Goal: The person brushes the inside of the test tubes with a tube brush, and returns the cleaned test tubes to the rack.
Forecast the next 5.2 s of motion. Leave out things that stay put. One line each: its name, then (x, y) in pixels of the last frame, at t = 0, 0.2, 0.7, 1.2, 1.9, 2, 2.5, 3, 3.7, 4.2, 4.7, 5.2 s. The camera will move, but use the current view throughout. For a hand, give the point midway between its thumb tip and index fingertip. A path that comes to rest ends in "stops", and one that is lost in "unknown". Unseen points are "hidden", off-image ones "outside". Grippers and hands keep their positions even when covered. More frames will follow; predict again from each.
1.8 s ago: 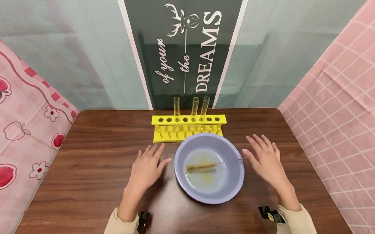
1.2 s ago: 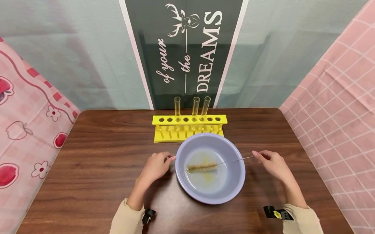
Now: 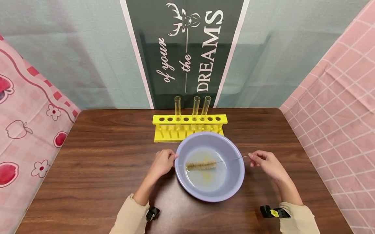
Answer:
clear glass test tube: (178, 112) (178, 112) (178, 112) (178, 112) (178, 112) (178, 112) (178, 112) (178, 112) (177, 112) (177, 110) (173, 102) (168, 102)
left hand: (180, 158) (179, 156) (179, 156) (176, 151) (171, 131) (172, 128) (178, 118) (181, 116) (182, 116) (182, 114) (179, 106) (173, 108)

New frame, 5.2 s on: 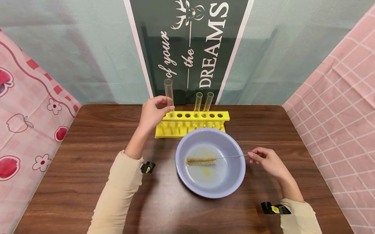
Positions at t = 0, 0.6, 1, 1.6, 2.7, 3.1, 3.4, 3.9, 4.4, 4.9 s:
wire tube brush with tan bristles: (213, 159) (213, 159) (214, 159) (220, 154) (224, 145) (223, 146) (223, 146) (223, 148) (221, 149) (216, 149)
clear glass test tube: (170, 98) (169, 117) (166, 134) (164, 144) (165, 146) (165, 146) (164, 147) (164, 148) (165, 148) (168, 148)
left hand: (175, 105) (167, 124) (165, 137) (163, 147) (166, 147) (168, 150) (167, 149) (168, 150) (165, 152) (172, 150)
right hand: (254, 157) (254, 157) (256, 156) (263, 153) (268, 148) (267, 148) (266, 148) (266, 149) (263, 151) (259, 155)

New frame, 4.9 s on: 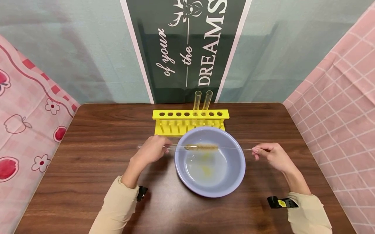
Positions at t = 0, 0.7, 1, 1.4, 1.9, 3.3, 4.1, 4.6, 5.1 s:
wire tube brush with tan bristles: (216, 148) (214, 145) (214, 145) (215, 144) (213, 144) (206, 142) (205, 142) (201, 143) (195, 142)
clear glass test tube: (167, 147) (166, 146) (166, 146) (167, 146) (168, 145) (171, 140) (174, 141) stops
left hand: (171, 150) (170, 150) (171, 149) (171, 150) (172, 147) (174, 143) (179, 145) (178, 145) (181, 146)
right hand: (259, 153) (258, 151) (258, 150) (261, 149) (257, 151) (251, 151) (248, 149) (243, 151) (239, 152)

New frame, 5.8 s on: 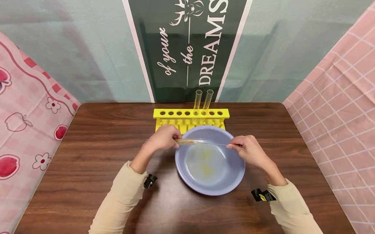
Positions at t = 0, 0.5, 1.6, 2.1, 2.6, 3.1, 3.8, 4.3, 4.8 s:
wire tube brush with tan bristles: (190, 142) (185, 143) (183, 147) (184, 147) (186, 147) (187, 146) stops
clear glass test tube: (177, 141) (182, 143) (183, 147) (183, 147) (184, 147) (184, 146) (183, 144) stops
right hand: (233, 149) (226, 150) (226, 152) (227, 153) (229, 151) (231, 150) (230, 149) (230, 151) (226, 154)

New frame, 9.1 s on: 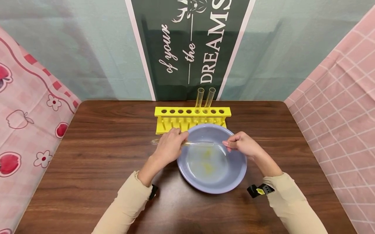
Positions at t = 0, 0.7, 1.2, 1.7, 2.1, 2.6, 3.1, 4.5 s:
wire tube brush with tan bristles: (188, 143) (190, 143) (191, 144) (191, 145) (192, 145) (193, 146) (194, 146) (199, 145)
clear glass test tube: (183, 142) (183, 142) (182, 143) (182, 144) (181, 145) (179, 146) (177, 147) (174, 146)
left hand: (185, 144) (184, 145) (183, 145) (183, 146) (183, 148) (183, 150) (181, 150) (175, 148)
right hand: (231, 148) (232, 148) (233, 149) (235, 150) (234, 150) (236, 149) (237, 149) (244, 147)

